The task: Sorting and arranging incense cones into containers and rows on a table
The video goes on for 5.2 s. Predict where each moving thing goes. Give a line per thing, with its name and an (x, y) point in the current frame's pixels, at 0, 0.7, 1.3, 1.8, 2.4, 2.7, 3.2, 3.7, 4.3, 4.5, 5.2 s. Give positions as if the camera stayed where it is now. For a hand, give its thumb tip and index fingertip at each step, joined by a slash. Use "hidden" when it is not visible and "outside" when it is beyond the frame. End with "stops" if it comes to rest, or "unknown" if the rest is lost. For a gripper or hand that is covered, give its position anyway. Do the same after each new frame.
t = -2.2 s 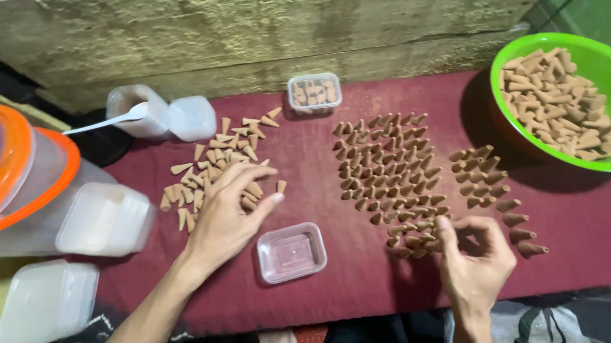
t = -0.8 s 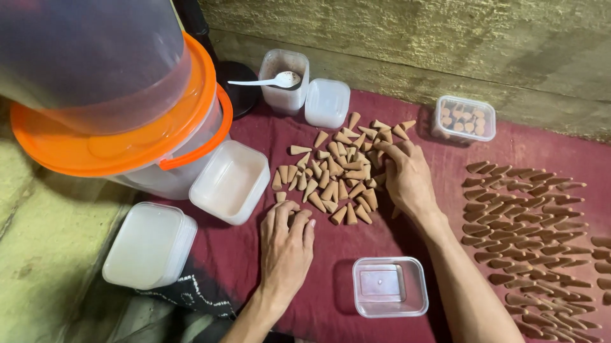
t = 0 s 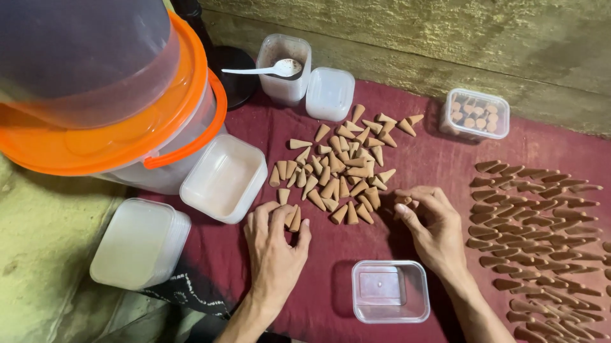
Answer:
tan incense cone: (296, 221) (291, 219) (300, 224) (301, 222) (306, 219) (309, 218) hidden hidden hidden hidden (307, 233)
left hand: (304, 222)/(294, 209) (298, 214)/(294, 213) (308, 219)/(293, 213) (309, 217)/(292, 221) (315, 214)/(296, 229) (316, 214)/(297, 231) (312, 213)/(300, 230) (310, 211)/(304, 212) (314, 210)/(297, 207) (308, 205)/(297, 196) (295, 180)/(290, 169)

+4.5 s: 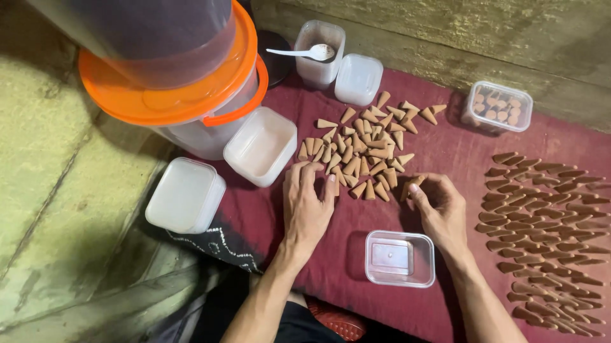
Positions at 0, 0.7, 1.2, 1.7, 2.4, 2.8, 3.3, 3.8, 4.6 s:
tan incense cone: (417, 181) (417, 181) (415, 181) (463, 173) (426, 186) stops
stubby tan incense cone: hidden (319, 151) (336, 158) (334, 150) (365, 208) (363, 208) stops
left hand: (332, 178)/(323, 169) (324, 153)/(320, 142) (344, 157)/(340, 150) (341, 156)/(338, 149) (378, 210)/(378, 207) (384, 203)/(380, 197) (403, 171)/(398, 169) (397, 167)/(395, 164) (389, 164)/(397, 145)
right hand: (411, 187)/(415, 177) (407, 187)/(412, 179) (415, 187)/(419, 167) (459, 180)/(470, 161) (418, 193)/(428, 177) (415, 191)/(424, 178) stops

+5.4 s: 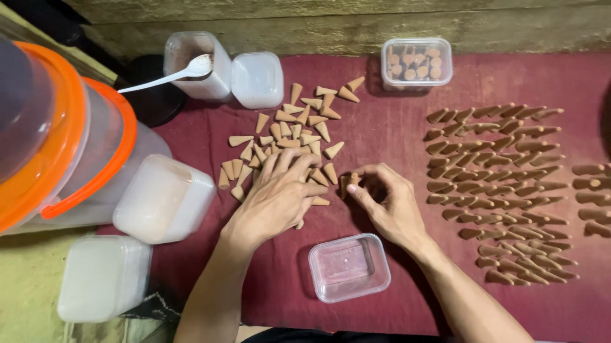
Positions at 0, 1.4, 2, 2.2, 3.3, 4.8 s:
tan incense cone: (354, 178) (598, 271) outside outside outside outside
tan incense cone: hidden (602, 265) outside outside outside outside
left hand: (315, 198)/(322, 197) (593, 266)/(596, 246) outside (609, 260)/(609, 250) (598, 254)/(596, 246) (485, 308)/(487, 276)
right hand: (348, 188)/(353, 172) (588, 278)/(594, 258) outside outside outside (594, 283)/outside

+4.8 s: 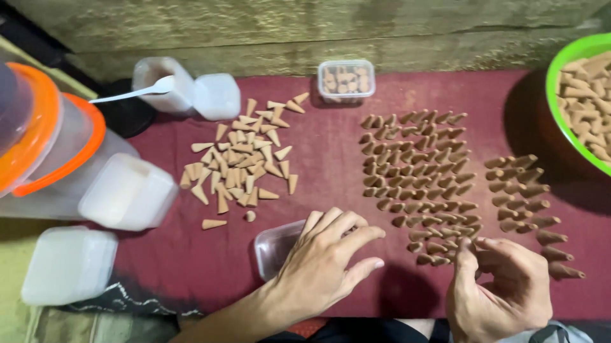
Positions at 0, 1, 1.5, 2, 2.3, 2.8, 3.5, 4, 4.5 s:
tan incense cone: hidden hidden (253, 154) (253, 149) (267, 144) (242, 153) (272, 131) (282, 126) (291, 121)
left hand: (381, 264)/(381, 236) (238, 170)/(228, 147) (234, 165)/(230, 156) (224, 151)/(218, 138) (213, 146)/(208, 137) (210, 144)/(205, 140) (193, 144)/(203, 135) (189, 149)/(207, 145) (196, 151)/(206, 159)
right hand: (470, 241)/(486, 245) (251, 160)/(245, 149) (260, 158)/(254, 148) (257, 151)/(248, 144) (271, 147)/(266, 139) (241, 159)/(239, 151) (274, 138)/(272, 130) (283, 131)/(279, 122) (290, 125)/(288, 118)

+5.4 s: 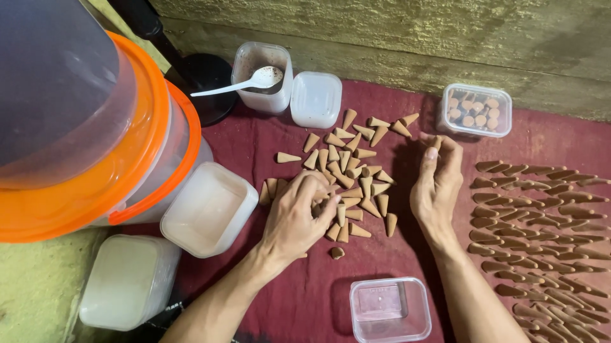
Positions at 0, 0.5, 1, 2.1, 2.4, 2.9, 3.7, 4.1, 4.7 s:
tan incense cone: (434, 144) (432, 142) (400, 115) (375, 182) (369, 185) (376, 185) (380, 186) (379, 186) (407, 167)
left hand: (334, 199)/(322, 201) (328, 188)/(314, 201) (299, 203)/(289, 215) (267, 245)/(266, 233) (275, 216)/(273, 209) (282, 216)/(296, 199) (305, 208)/(289, 207) (332, 219)/(313, 208) (334, 209)/(336, 204)
right hand: (437, 148)/(431, 137) (431, 148)/(424, 138) (403, 125)/(403, 117) (379, 189)/(371, 177) (372, 192)/(367, 178) (380, 192)/(374, 177) (385, 192)/(376, 181) (383, 194)/(373, 181) (417, 169)/(397, 165)

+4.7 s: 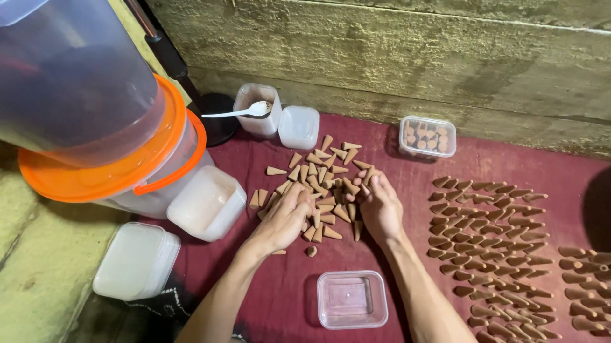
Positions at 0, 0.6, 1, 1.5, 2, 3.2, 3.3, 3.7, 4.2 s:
tan incense cone: (369, 175) (362, 176) (348, 184) (348, 181) (370, 178) outside outside outside outside
tan incense cone: hidden (316, 193) (316, 192) (301, 201) (288, 263) outside outside outside outside
left hand: (307, 205)/(309, 203) (312, 201)/(322, 194) (313, 201)/(324, 185) (305, 210)/(308, 197) (293, 269)/(298, 256) outside outside outside outside/(604, 340)
right hand: (376, 177)/(362, 175) (365, 177)/(354, 179) (353, 184)/(343, 186) (351, 184)/(343, 181) (375, 182)/(367, 167) outside outside outside outside

